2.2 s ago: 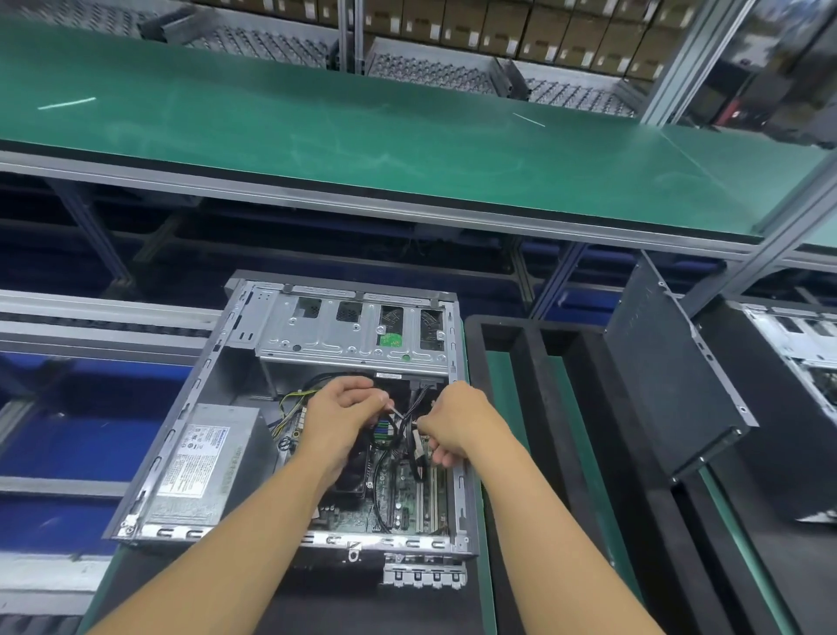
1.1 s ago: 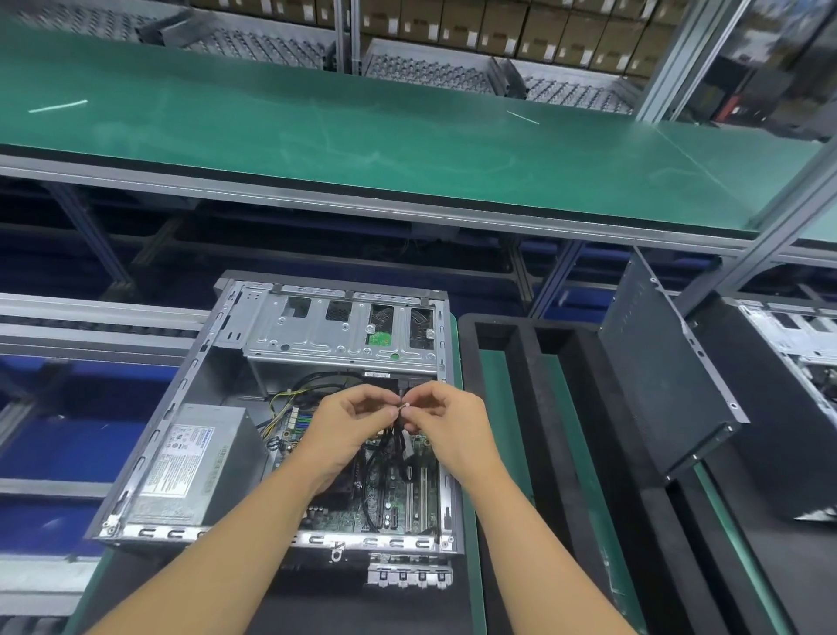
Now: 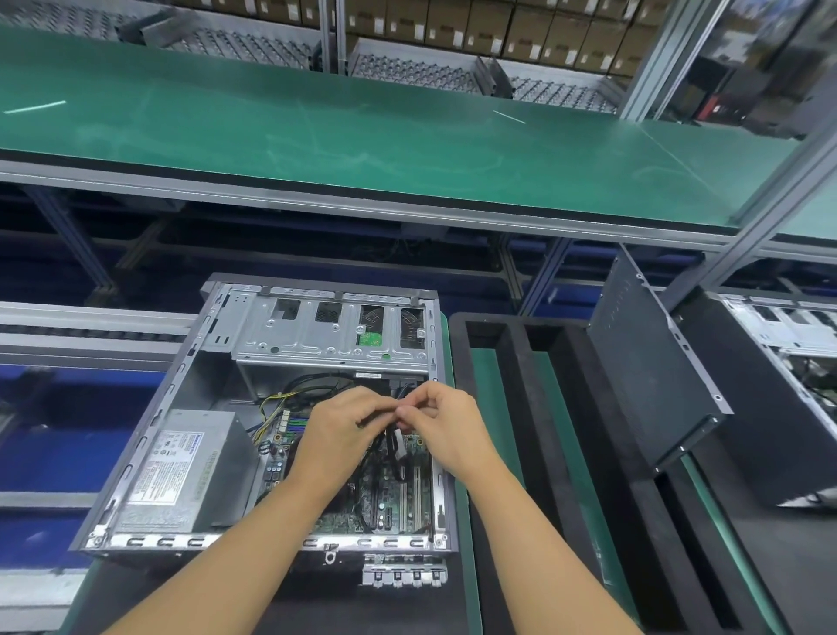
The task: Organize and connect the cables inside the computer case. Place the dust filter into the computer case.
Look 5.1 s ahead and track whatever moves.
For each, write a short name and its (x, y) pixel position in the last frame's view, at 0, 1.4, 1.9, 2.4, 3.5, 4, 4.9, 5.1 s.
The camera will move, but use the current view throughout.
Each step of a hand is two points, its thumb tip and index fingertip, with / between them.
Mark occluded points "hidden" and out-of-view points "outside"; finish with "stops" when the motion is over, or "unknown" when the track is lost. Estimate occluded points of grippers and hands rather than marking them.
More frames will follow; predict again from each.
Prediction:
black cable bundle: (390, 448) (394, 448) (394, 451) (389, 445) (324, 481) hidden hidden hidden
white cable tie: (396, 415) (408, 422) (410, 426) hidden hidden hidden hidden hidden
left hand: (399, 416)/(405, 401) (398, 433)/(385, 431) (395, 434)/(383, 428) (392, 437)/(391, 428) outside unknown
right hand: (399, 409)/(402, 410) (435, 399)/(427, 407) (433, 397)/(428, 406) (410, 436)/(401, 420) (32, 452)/(1, 469) unknown

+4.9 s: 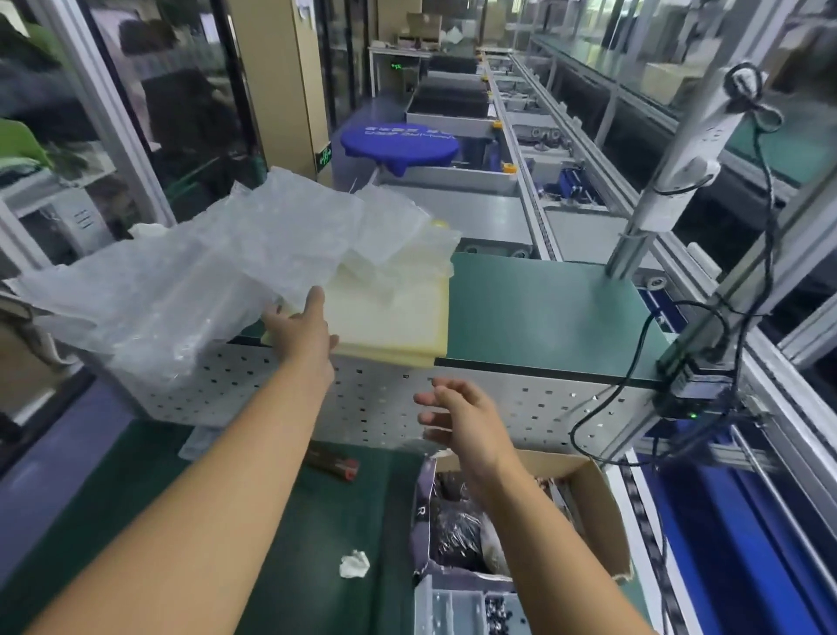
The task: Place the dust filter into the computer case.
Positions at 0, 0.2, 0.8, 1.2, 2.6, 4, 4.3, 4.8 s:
translucent white dust filter sheet: (288, 236) (296, 232) (538, 340) (802, 523) hidden hidden hidden hidden
left hand: (315, 290)/(281, 299) (304, 278)/(305, 295) (542, 444)/(565, 433) (732, 536)/(681, 527) unknown
right hand: (440, 391)/(430, 385) (442, 385)/(433, 379) (608, 357)/(533, 351) (835, 522)/(802, 504) unknown

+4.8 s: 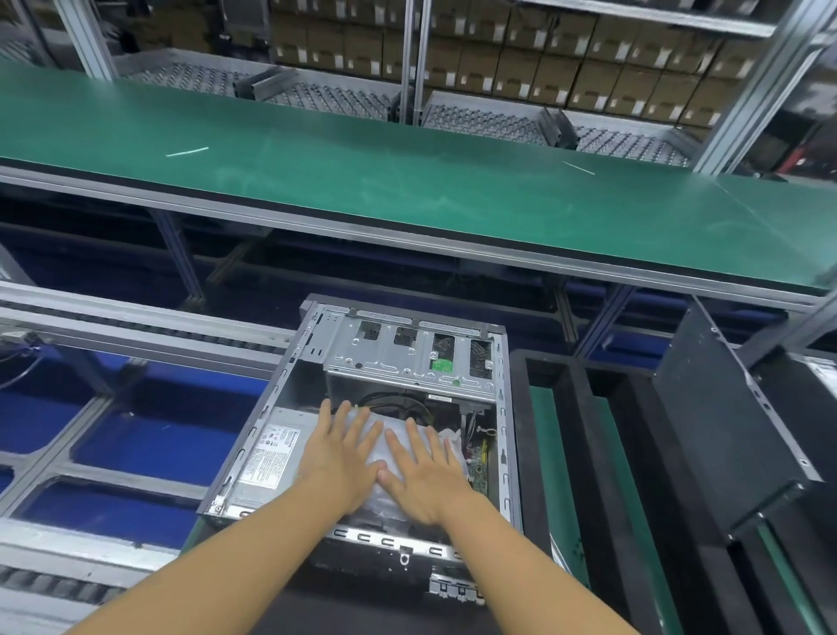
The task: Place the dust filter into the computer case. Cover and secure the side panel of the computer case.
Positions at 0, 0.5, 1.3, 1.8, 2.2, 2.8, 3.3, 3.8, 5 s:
dark gray side panel: (732, 416) (732, 416) (732, 416) (732, 416) (736, 410) (735, 374) (451, 296) (374, 370) (368, 425)
left hand: (382, 463)/(381, 414) (374, 466)/(374, 417) (390, 377)/(397, 343) (563, 397)/(539, 422) (634, 425)/(621, 407) (602, 372)/(593, 371) (434, 206)/(469, 258) (370, 428)/(367, 413) (349, 531)/(362, 539)
right hand: (379, 468)/(389, 427) (365, 486)/(383, 428) (420, 415)/(410, 393) (610, 409)/(609, 387) (771, 454)/(805, 439) (826, 403)/(793, 380) (577, 349)/(556, 319) (513, 488)/(487, 432) (454, 538)/(472, 498)

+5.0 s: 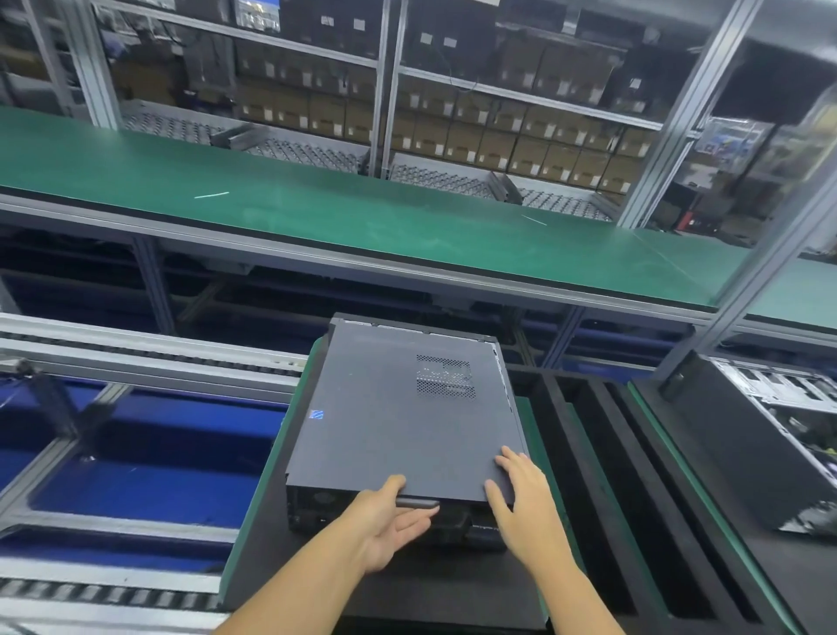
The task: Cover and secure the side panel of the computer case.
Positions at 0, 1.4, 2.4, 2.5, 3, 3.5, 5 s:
left hand: (408, 481)/(415, 491) (409, 475)/(410, 487) (402, 480)/(402, 495) (400, 482)/(402, 493) (406, 470)/(390, 505) (375, 500)/(360, 410) (355, 492)/(343, 405)
right hand: (487, 481)/(495, 454) (534, 473)/(533, 463) (529, 465)/(531, 456) (525, 466)/(532, 453) (521, 470)/(527, 456) (459, 480)/(498, 433) (467, 498)/(498, 435)

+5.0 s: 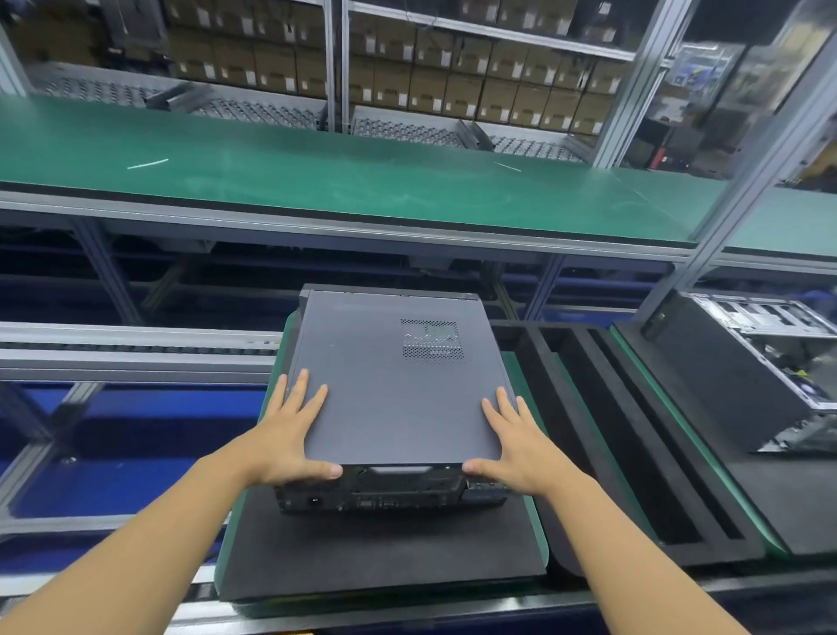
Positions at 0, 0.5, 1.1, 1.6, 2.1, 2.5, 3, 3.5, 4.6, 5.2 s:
left hand: (344, 470)/(322, 381) (346, 468)/(314, 379) (345, 470)/(301, 377) (345, 467)/(300, 381) (341, 471)/(301, 387) (345, 377)/(319, 354) (367, 328)/(360, 309) (367, 303)/(343, 283) (377, 299)/(346, 293) (360, 321)/(348, 301)
right hand: (461, 461)/(487, 394) (458, 459)/(486, 399) (460, 463)/(495, 396) (459, 460)/(490, 400) (471, 459)/(497, 404) (425, 463)/(453, 399) (394, 461)/(384, 396) (383, 479)/(377, 397) (369, 482)/(363, 392) (418, 478)/(423, 406)

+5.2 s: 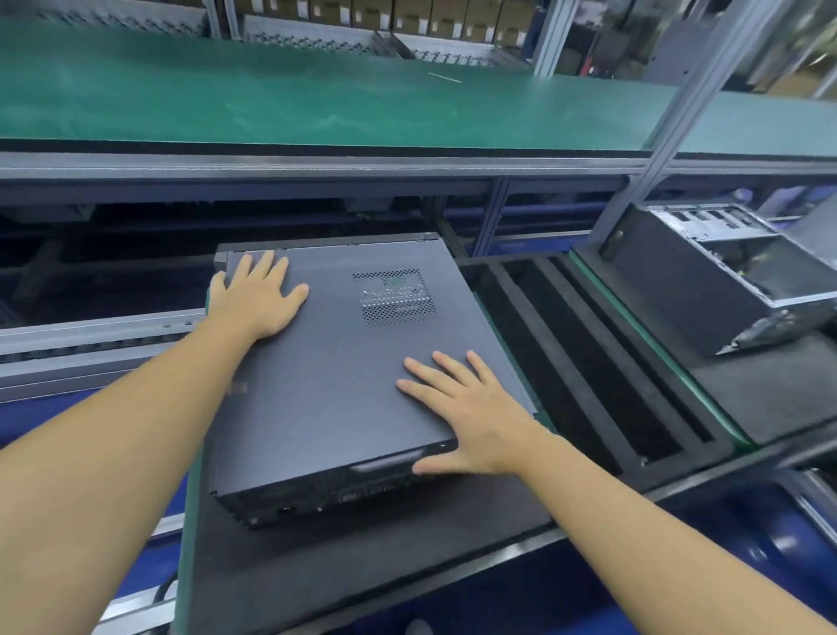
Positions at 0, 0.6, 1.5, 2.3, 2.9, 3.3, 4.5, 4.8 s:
dark gray side panel: (353, 351) (360, 350) (363, 339) (367, 336) (374, 335) (375, 336) (373, 341) (372, 343)
left hand: (303, 284)/(283, 260) (293, 332)/(258, 300) (298, 319)/(240, 344) (304, 382)/(241, 327) (296, 469)/(213, 390) (287, 462)/(223, 396) (340, 456)/(334, 373) (369, 480)/(334, 377)
right hand: (411, 464)/(401, 376) (464, 442)/(457, 366) (454, 426)/(493, 336) (490, 419)/(504, 348) (502, 406)/(500, 368) (502, 403)/(508, 373) (387, 460)/(390, 362) (389, 470)/(390, 369)

